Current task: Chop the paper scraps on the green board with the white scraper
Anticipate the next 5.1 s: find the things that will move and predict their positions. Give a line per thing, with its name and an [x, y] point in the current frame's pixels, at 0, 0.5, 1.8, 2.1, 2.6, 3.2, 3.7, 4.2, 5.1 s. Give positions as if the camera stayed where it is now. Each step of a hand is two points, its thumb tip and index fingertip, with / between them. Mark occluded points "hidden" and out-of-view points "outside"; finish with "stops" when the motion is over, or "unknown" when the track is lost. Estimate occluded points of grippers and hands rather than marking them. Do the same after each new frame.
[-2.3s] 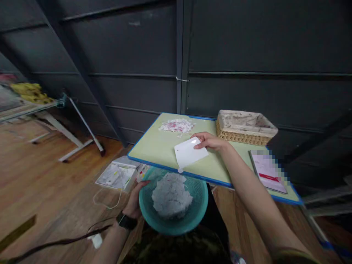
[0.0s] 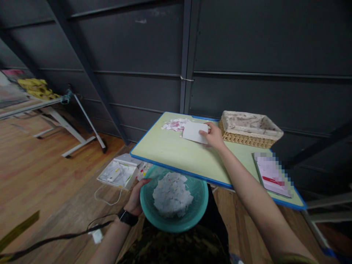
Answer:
small white paper scrap: [181, 136] [181, 136] [183, 140] [182, 141] [181, 143] [179, 146] [182, 146] [182, 146] [180, 149]

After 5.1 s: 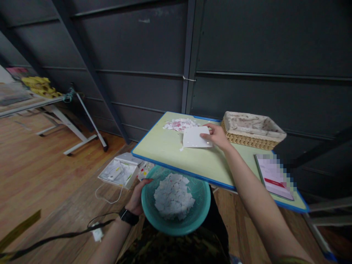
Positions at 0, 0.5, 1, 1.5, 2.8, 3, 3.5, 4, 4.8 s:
white plastic scraper: [197, 137] [196, 140] [193, 144] [186, 152] [191, 131] [191, 132] [190, 134] stops
small white paper scrap: [181, 149] [180, 153] [179, 159] [176, 170] hidden hidden hidden hidden hidden
right hand: [201, 135]/[201, 129] [199, 138]/[199, 132] [197, 141]/[197, 136] [191, 150]/[190, 144] [197, 133]/[197, 132] [196, 134]/[196, 133] [195, 134]/[196, 133] stops

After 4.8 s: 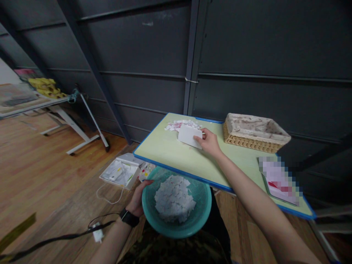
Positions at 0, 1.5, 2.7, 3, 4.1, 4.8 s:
white plastic scraper: [190, 136] [177, 150] [167, 149] [171, 143] [217, 125] [212, 132]
teal plastic colander of white paper scraps: [177, 202] [170, 195] [185, 213] [190, 217] [188, 211] [187, 212]
left hand: [155, 183]/[158, 181] [150, 180]/[153, 179] [163, 192]/[167, 188] [168, 199]/[172, 193] [169, 196]/[176, 195] [169, 196]/[176, 194]
right hand: [195, 137]/[197, 135] [184, 153]/[189, 151] [175, 162]/[163, 154] [174, 153]/[164, 146] [220, 131]/[219, 123] [218, 136]/[218, 134]

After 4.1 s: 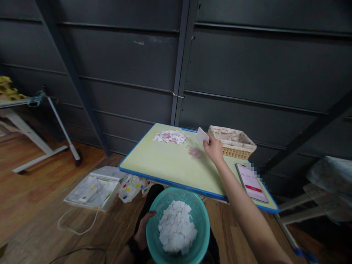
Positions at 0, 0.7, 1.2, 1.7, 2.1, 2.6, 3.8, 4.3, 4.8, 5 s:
white plastic scraper: [202, 137] [198, 143] [187, 140] [183, 142] [186, 142] [187, 142] [185, 143] [185, 142] [181, 144] [180, 144]
right hand: [205, 142]/[204, 135] [203, 146]/[203, 144] [193, 141]/[193, 137] [190, 143]/[189, 138] [192, 143]/[191, 136] [193, 142]/[192, 136] [191, 143]/[190, 137] [191, 142]/[190, 138] [187, 145]/[186, 140] [186, 145]/[185, 141]

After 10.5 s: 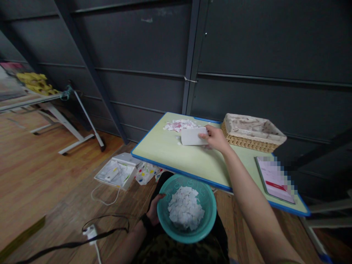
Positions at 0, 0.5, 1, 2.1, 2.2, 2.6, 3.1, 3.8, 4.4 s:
white plastic scraper: [194, 136] [185, 146] [185, 153] [210, 133] [210, 132] [203, 130] [189, 135] [181, 140] [181, 143]
teal plastic colander of white paper scraps: hidden hidden [186, 209] [186, 209] [186, 209] [186, 209] [187, 208] [168, 190] [168, 191]
small cluster of white paper scraps: [179, 142] [180, 139] [180, 139] [180, 139] [180, 139] [180, 139] [180, 139] [178, 144] [174, 152]
right hand: [201, 135]/[203, 136] [192, 149]/[191, 150] [195, 166]/[190, 161] [218, 134]/[218, 131] [218, 133]/[218, 131] [209, 132]/[210, 131] [195, 139]/[194, 138] [188, 144]/[187, 145] [187, 145]/[189, 146]

